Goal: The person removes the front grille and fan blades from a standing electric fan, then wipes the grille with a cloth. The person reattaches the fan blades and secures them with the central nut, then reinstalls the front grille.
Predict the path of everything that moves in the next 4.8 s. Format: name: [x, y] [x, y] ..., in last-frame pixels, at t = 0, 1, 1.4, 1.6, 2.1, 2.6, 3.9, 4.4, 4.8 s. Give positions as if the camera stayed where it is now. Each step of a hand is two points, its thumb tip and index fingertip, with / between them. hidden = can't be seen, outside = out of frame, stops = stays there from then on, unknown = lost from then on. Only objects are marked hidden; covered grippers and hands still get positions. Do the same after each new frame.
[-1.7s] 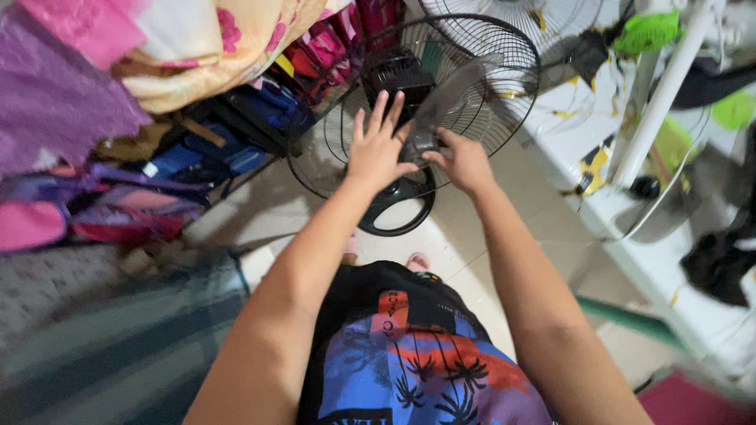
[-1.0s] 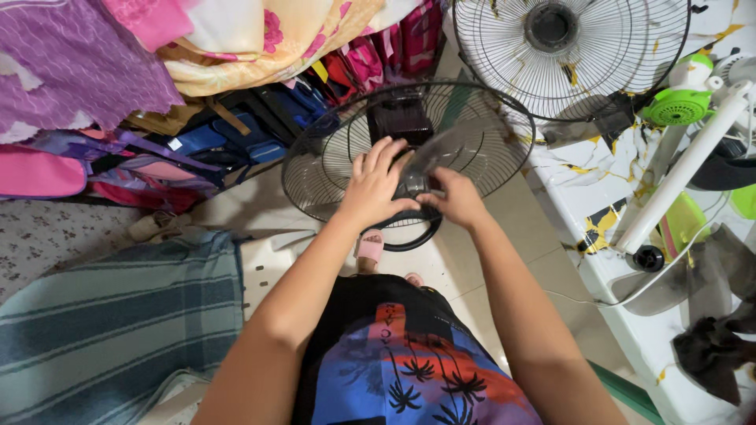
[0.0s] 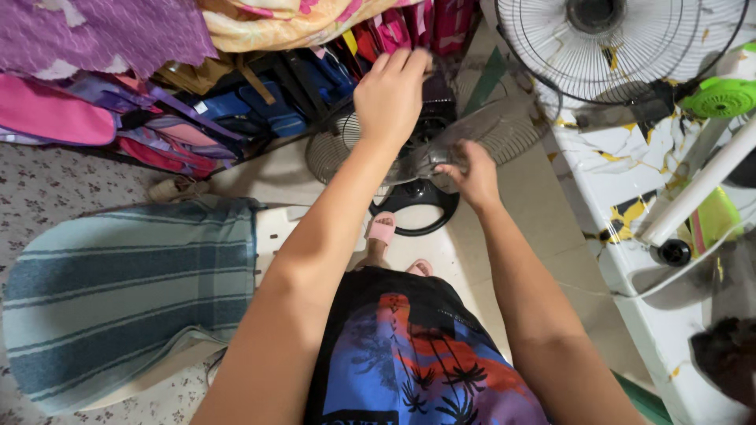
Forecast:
translucent grey three-blade fan propeller: [437, 161] [461, 189] [457, 180] [455, 172] [456, 168] [452, 183] [444, 153] [448, 154] [449, 158]
black standing fan with rear wire grille: [428, 124] [463, 135] [467, 133] [465, 129] [460, 131] [457, 143] [436, 112] stops
left hand: [426, 69]/[426, 61] [475, 82]/[501, 65] [476, 93]/[504, 71] [479, 87]/[497, 63] [473, 104]/[502, 81] [465, 101]/[488, 80] [490, 18]/outside [475, 10]/[461, 2] [487, 30]/[472, 26]
right hand: [437, 167]/[458, 144] [448, 188]/[478, 183] [467, 166]/[464, 170] [471, 162]/[448, 168] [484, 164]/[442, 177] [482, 174]/[432, 193] [423, 170]/[471, 135] [422, 166]/[489, 129] [426, 161]/[496, 141]

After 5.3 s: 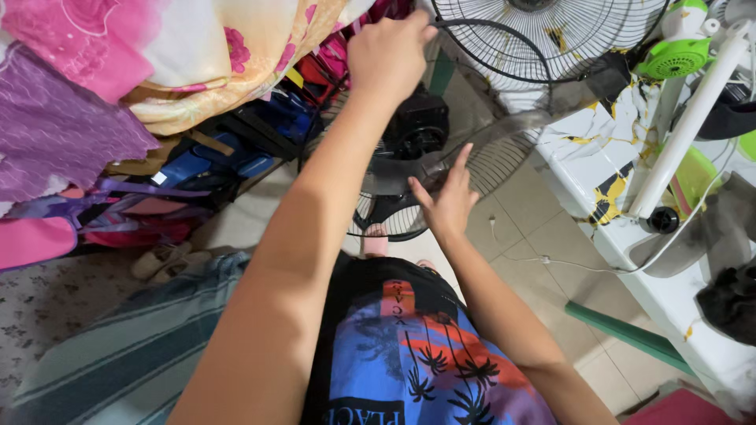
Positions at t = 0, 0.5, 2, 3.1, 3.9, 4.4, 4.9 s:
translucent grey three-blade fan propeller: [432, 170] [445, 172] [449, 185] [450, 204] [450, 190] [445, 183] [448, 183]
black standing fan with rear wire grille: [421, 135] [433, 140] [442, 142] [439, 152] [442, 153] stops
left hand: [432, 29]/[420, 30] [465, 35]/[448, 35] [468, 54]/[450, 57] [468, 66]/[445, 68] [475, 76]/[453, 74] [465, 71]/[447, 64] [464, 73]/[446, 62]
right hand: [410, 184]/[475, 148] [420, 190]/[485, 150] [427, 192]/[466, 179] [429, 219]/[467, 187] [429, 183]/[471, 171] [437, 176]/[451, 181] [430, 179]/[476, 179]

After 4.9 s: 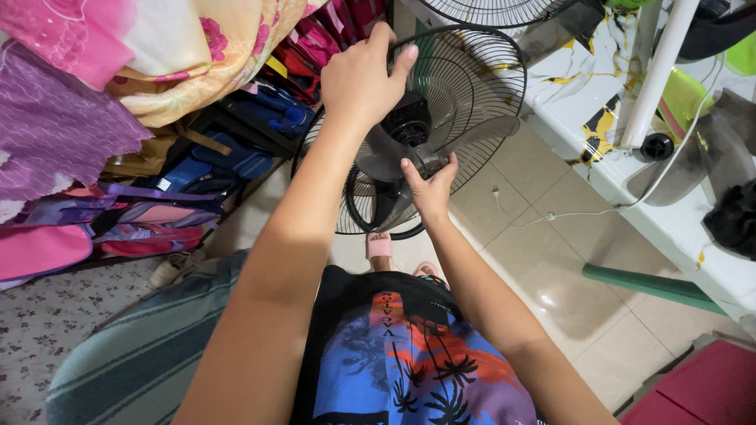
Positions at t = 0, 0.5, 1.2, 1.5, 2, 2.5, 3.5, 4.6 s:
translucent grey three-blade fan propeller: [424, 161] [428, 167] [423, 172] [422, 172] [421, 162] [429, 177] [536, 189] [556, 206]
black standing fan with rear wire grille: [409, 130] [411, 132] [399, 134] [397, 135] [404, 128] [407, 129] [389, 123] [389, 123]
left hand: [406, 49]/[386, 41] [408, 55]/[399, 39] [400, 58]/[394, 48] [402, 66]/[393, 24] [409, 39]/[411, 26] [413, 45]/[425, 26] [514, 164]/[529, 149] [541, 195]/[559, 170]
right hand: [403, 161]/[452, 152] [441, 156]/[456, 154] [458, 148]/[419, 157] [436, 154]/[459, 159] [442, 145]/[413, 155] [437, 168]/[475, 167] [575, 186]/[520, 167] [592, 196]/[547, 166]

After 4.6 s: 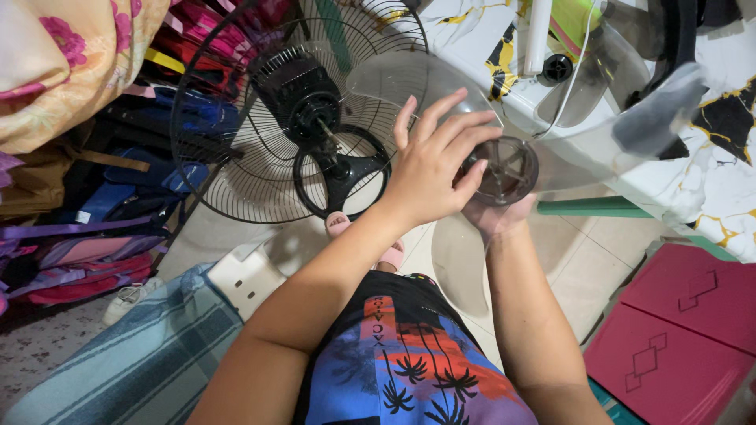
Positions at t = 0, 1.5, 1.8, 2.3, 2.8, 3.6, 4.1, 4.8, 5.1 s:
translucent grey three-blade fan propeller: [502, 170] [490, 172] [486, 174] [480, 173] [487, 172] [411, 171] [373, 167] [389, 183] [402, 184]
black standing fan with rear wire grille: [314, 116] [314, 116] [314, 116] [314, 116] [314, 116] [326, 116] [334, 120] [346, 133] [372, 136]
left hand: [481, 166]/[494, 137] [472, 166]/[475, 140] [461, 173]/[467, 164] [456, 180]/[469, 178] [464, 178]/[465, 171] [348, 148]/[355, 157] [352, 136]/[357, 151] [358, 153]/[365, 156] [385, 158]/[391, 167]
right hand: [538, 150]/[489, 128] [516, 152]/[477, 141] [517, 149]/[481, 147] [518, 148]/[475, 144] [524, 154]/[479, 144] [436, 152]/[404, 165] [394, 145]/[362, 161] [416, 171]/[398, 173] [427, 167]/[411, 173]

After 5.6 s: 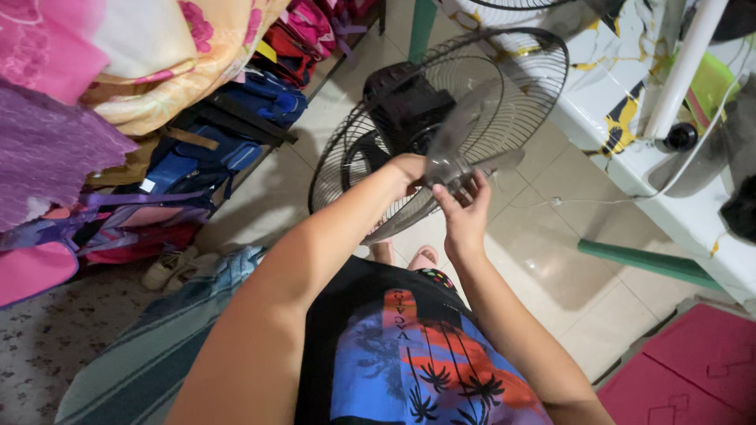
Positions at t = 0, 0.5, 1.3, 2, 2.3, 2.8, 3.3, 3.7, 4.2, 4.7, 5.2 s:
translucent grey three-blade fan propeller: [445, 172] [443, 164] [440, 159] [439, 160] [438, 162] [435, 159] [437, 159] [441, 159] [438, 159] stops
black standing fan with rear wire grille: [428, 128] [423, 126] [417, 124] [414, 123] [413, 127] [409, 127] [406, 126] [407, 126] [409, 122] [402, 119] [408, 120]
left hand: [448, 164]/[449, 172] [429, 143]/[442, 151] [428, 139]/[441, 148] [420, 141]/[435, 150] [425, 143]/[438, 152] [417, 135]/[437, 151] [415, 138]/[435, 154] [416, 148]/[424, 161] [421, 146]/[429, 155] [404, 150]/[414, 153] [415, 136]/[429, 150]
right hand: [437, 189]/[473, 170] [428, 185]/[467, 147] [427, 185]/[469, 145] [425, 183]/[463, 147] [425, 184]/[462, 145] [420, 186]/[459, 149] [423, 184]/[458, 148] [426, 182]/[464, 148] [423, 180]/[465, 145] stops

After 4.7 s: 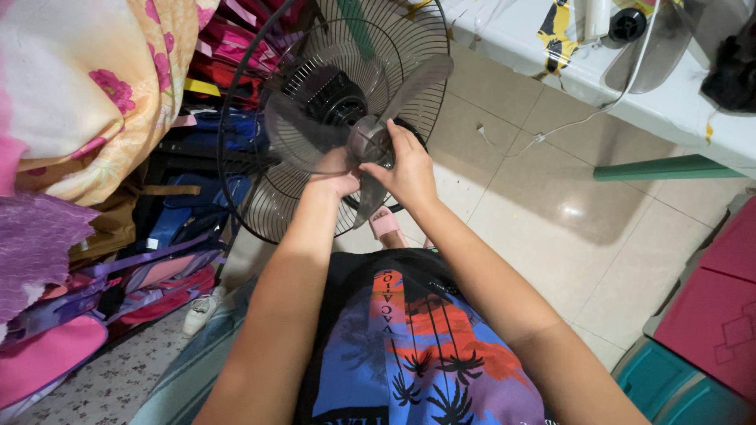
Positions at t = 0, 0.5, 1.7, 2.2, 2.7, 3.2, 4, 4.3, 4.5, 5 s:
translucent grey three-blade fan propeller: [371, 139] [370, 140] [376, 143] [382, 138] [382, 138] [386, 139] [387, 137] [386, 137] [383, 139] [389, 137]
left hand: [357, 142]/[368, 141] [354, 127]/[373, 135] [362, 125]/[381, 136] [371, 131]/[378, 132] [369, 135]/[381, 140] [372, 132]/[383, 138] [369, 133]/[376, 135] [370, 132]/[383, 130] [369, 133]/[382, 130] [376, 141]/[388, 131]
right hand: [363, 168]/[390, 119] [367, 170]/[389, 117] [367, 169]/[396, 126] [370, 163]/[401, 119] [372, 165]/[396, 116] [375, 165]/[404, 118] [378, 165]/[407, 117] [381, 167]/[403, 118] [380, 172]/[400, 118] [387, 173]/[400, 117]

